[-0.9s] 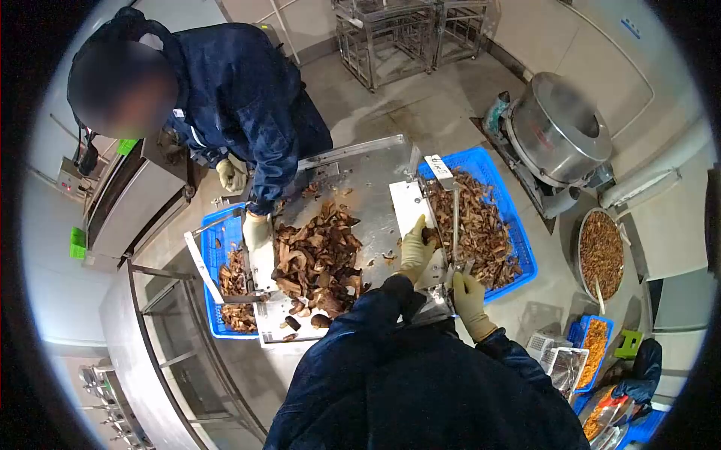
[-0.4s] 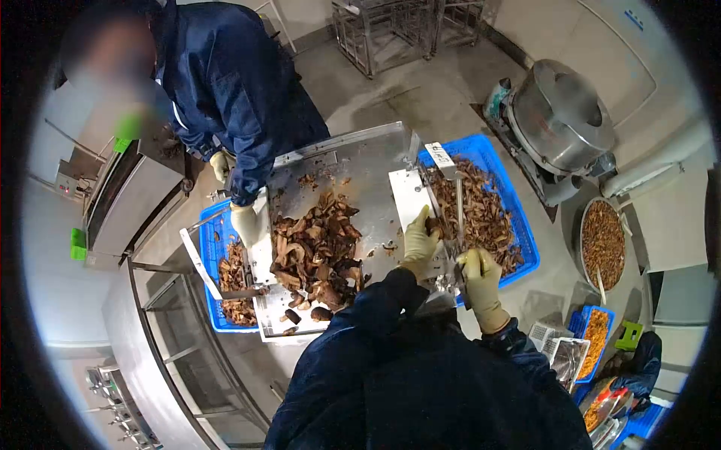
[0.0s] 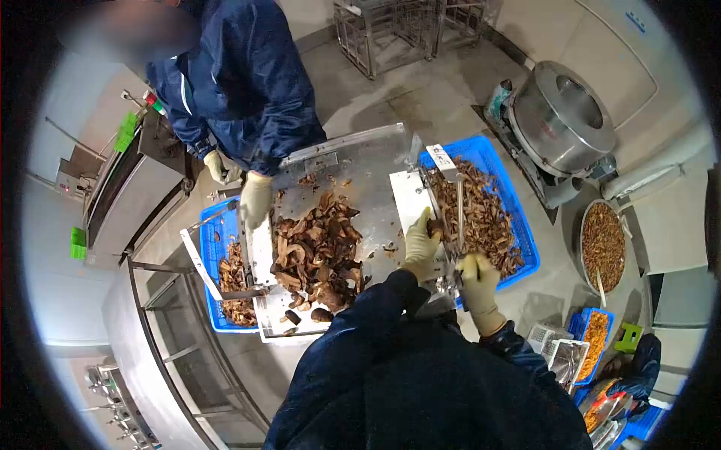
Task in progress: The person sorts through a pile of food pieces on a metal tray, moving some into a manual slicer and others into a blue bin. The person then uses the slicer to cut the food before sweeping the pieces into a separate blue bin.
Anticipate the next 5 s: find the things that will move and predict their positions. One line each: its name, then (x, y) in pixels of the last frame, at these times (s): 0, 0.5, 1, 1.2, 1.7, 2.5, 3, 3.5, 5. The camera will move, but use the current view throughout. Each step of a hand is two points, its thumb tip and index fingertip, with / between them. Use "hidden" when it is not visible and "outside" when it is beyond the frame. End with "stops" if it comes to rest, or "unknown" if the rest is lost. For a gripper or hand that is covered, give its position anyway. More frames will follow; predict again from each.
left hand: (438, 233)/(429, 209) (437, 231)/(429, 208) (433, 233)/(429, 211) (435, 233)/(430, 209) (435, 235)/(431, 212) (435, 234)/(426, 209) (435, 233)/(427, 209) (433, 237)/(430, 215) (364, 225)/(354, 202)
right hand: (468, 258)/(463, 267) (460, 271)/(458, 278) (467, 259)/(462, 265) (457, 272)/(456, 279) (466, 263)/(462, 270) (462, 266)/(460, 269) (460, 272)/(458, 273) (463, 263)/(461, 269) (458, 274)/(458, 277)

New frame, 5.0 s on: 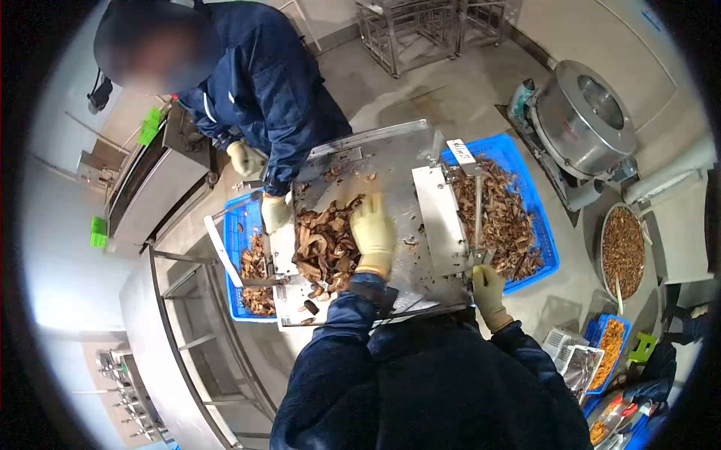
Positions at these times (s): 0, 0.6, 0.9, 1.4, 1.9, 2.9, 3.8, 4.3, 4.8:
brown mushroom piece: hidden (449, 220) (449, 216) (451, 228) (456, 223) (457, 226) stops
left hand: (385, 217)/(376, 194) (452, 226)/(447, 206) (449, 218)/(440, 200) (441, 227)/(432, 211) (453, 226)/(454, 209) (454, 228)/(445, 214) (460, 230)/(452, 212) (456, 230)/(453, 210) (456, 228)/(453, 217)
right hand: (477, 269)/(476, 272) (476, 268)/(476, 272) (476, 269)/(475, 270) (485, 262)/(479, 266) (487, 251)/(478, 255) (485, 257)/(480, 259) (480, 265)/(476, 267) stops

